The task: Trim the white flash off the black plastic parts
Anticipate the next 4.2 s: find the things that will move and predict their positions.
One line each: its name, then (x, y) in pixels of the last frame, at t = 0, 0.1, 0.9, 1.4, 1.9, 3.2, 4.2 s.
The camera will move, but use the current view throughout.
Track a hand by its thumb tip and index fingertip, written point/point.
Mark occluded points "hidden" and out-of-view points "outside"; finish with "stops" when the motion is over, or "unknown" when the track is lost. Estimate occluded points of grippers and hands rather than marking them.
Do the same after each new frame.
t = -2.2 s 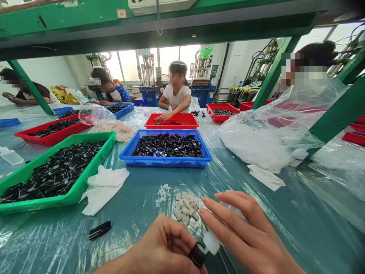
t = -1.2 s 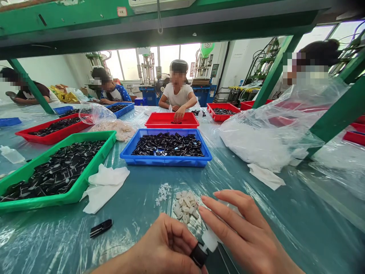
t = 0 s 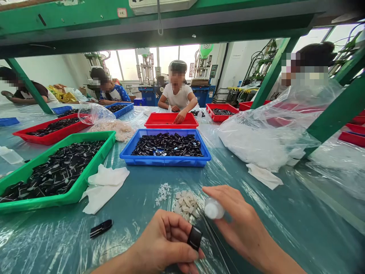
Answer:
small translucent squeeze bottle: (213, 209) (217, 197) (219, 192) stops
black plastic part: (194, 237) (192, 229) (187, 224) (190, 227) (191, 225) (190, 229) (188, 230)
left hand: (202, 258)/(199, 246) (200, 248)/(196, 235) (196, 236)/(189, 224) (198, 241)/(191, 228) (200, 238)/(193, 230) (200, 240)/(194, 235) (197, 242)/(190, 238)
right hand: (214, 204)/(201, 192) (213, 199)/(207, 185) (227, 191)/(223, 186) (200, 212)/(195, 220) (204, 206)/(200, 215) (197, 229)/(182, 219) (193, 227)/(179, 228)

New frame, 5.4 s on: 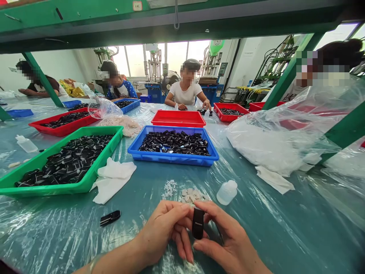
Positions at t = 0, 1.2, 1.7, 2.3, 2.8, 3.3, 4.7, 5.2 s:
black plastic part: (198, 223) (168, 181) (166, 179) (166, 179) (190, 212) (193, 223) (193, 224) (195, 226)
small off-white insert: hidden hidden hidden hidden (203, 204) (197, 216) (195, 216) (198, 218)
left hand: (191, 203)/(208, 228) (175, 186)/(174, 184) (173, 185)/(171, 183) (173, 185)/(168, 183) (198, 223)/(193, 217) (200, 234)/(199, 229) (198, 236)/(197, 232) (200, 242)/(198, 235)
right hand: (195, 239)/(195, 205) (195, 232)/(186, 214) (174, 202)/(169, 207) (171, 192)/(168, 202) (202, 210)/(203, 211) (204, 221)/(197, 224) (200, 223)/(192, 221) (202, 225)/(198, 222)

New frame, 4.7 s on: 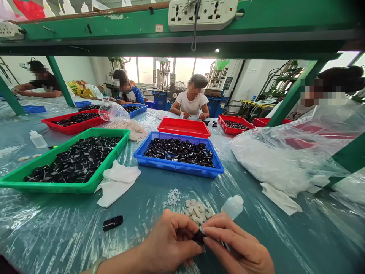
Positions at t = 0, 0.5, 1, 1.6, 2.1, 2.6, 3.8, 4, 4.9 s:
black plastic part: (199, 237) (201, 240) (192, 215) hidden hidden hidden hidden hidden hidden
black plastic part: (113, 223) (113, 223) (113, 223) (113, 223) (113, 223) (157, 224) (203, 217) (203, 219) (196, 214)
left hand: (204, 251)/(202, 247) (207, 258)/(204, 251) (199, 227)/(195, 223) (101, 146)/(104, 145) (130, 202)/(128, 200) (158, 234)/(157, 232) (205, 211)/(203, 229) (206, 213)/(203, 228) (200, 206)/(197, 219)
right hand: (206, 238)/(200, 234) (208, 241)/(206, 236) (205, 236)/(203, 210) (198, 241)/(192, 226) (199, 239)/(193, 227) (197, 243)/(189, 227) (206, 229)/(204, 219) (207, 230)/(205, 216) (222, 204)/(237, 184)

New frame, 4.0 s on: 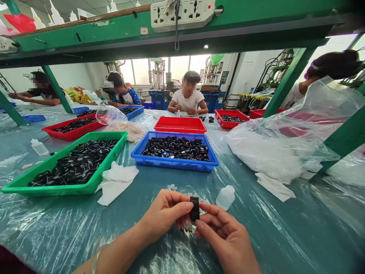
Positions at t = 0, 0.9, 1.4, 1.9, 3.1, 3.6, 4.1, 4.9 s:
small translucent squeeze bottle: (225, 198) (226, 197) (222, 191) (222, 206) (221, 207) (220, 214) (222, 215) (223, 217)
black plastic part: (194, 209) (188, 204) (189, 207) (201, 225) (204, 229) (204, 237) (205, 237) (203, 234)
left hand: (196, 202)/(194, 216) (191, 196)/(189, 209) (196, 204)/(193, 210) (206, 228)/(205, 229) (207, 233)/(211, 236) (208, 241)/(211, 249) (208, 242)/(210, 247) (208, 239)/(210, 244)
right hand: (196, 217)/(197, 206) (215, 194)/(231, 175) (215, 195)/(214, 185) (233, 200)/(214, 187) (240, 203)/(213, 192) (235, 203)/(211, 199) (236, 207)/(214, 203) (235, 207)/(215, 201)

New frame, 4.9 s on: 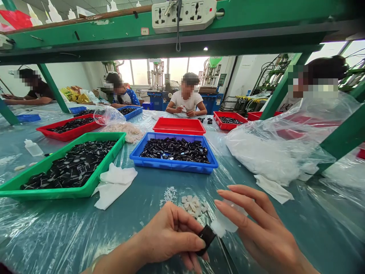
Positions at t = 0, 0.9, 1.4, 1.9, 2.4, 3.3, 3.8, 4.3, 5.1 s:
small translucent squeeze bottle: (225, 222) (226, 221) (225, 220) (227, 221) (228, 208) (234, 215) (234, 217) (231, 208) (215, 196)
black plastic part: (205, 240) (205, 241) (207, 243) (207, 242) (206, 222) (207, 228) (209, 230) (203, 217) (144, 158)
left hand: (210, 245)/(212, 250) (209, 248)/(212, 252) (210, 250)/(211, 255) (212, 249)/(213, 252) (213, 236)/(206, 227) (213, 238)/(208, 232) (213, 242)/(208, 235) (210, 230)/(205, 226) (147, 161)/(144, 162)
right hand: (237, 211)/(217, 205) (236, 212)/(216, 206) (240, 208)/(217, 206) (240, 207)/(217, 206) (243, 201)/(219, 192) (244, 203)/(222, 198) (243, 203)/(222, 199) (235, 202)/(218, 190) (209, 202)/(210, 192)

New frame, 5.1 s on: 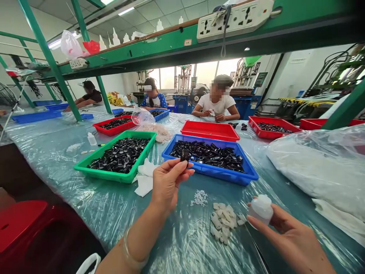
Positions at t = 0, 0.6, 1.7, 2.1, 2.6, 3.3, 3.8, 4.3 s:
small translucent squeeze bottle: (261, 210) (271, 209) stops
black plastic part: (185, 157) (195, 165) (227, 201) (232, 211) (240, 236) (249, 248) (248, 244) (244, 236)
left hand: (188, 160)/(184, 161) (201, 172)/(194, 168) (237, 209)/(224, 201) (245, 222)/(236, 215) (253, 244)/(246, 237) (263, 265)/(262, 246) (266, 263)/(260, 256) (266, 253)/(254, 251)
right hand: (250, 215)/(250, 205) (257, 211)/(260, 203) (273, 209)/(287, 189) (239, 228)/(226, 225) (235, 227)/(232, 236) (251, 231)/(236, 232) (251, 228)/(238, 226) (249, 225)/(240, 227)

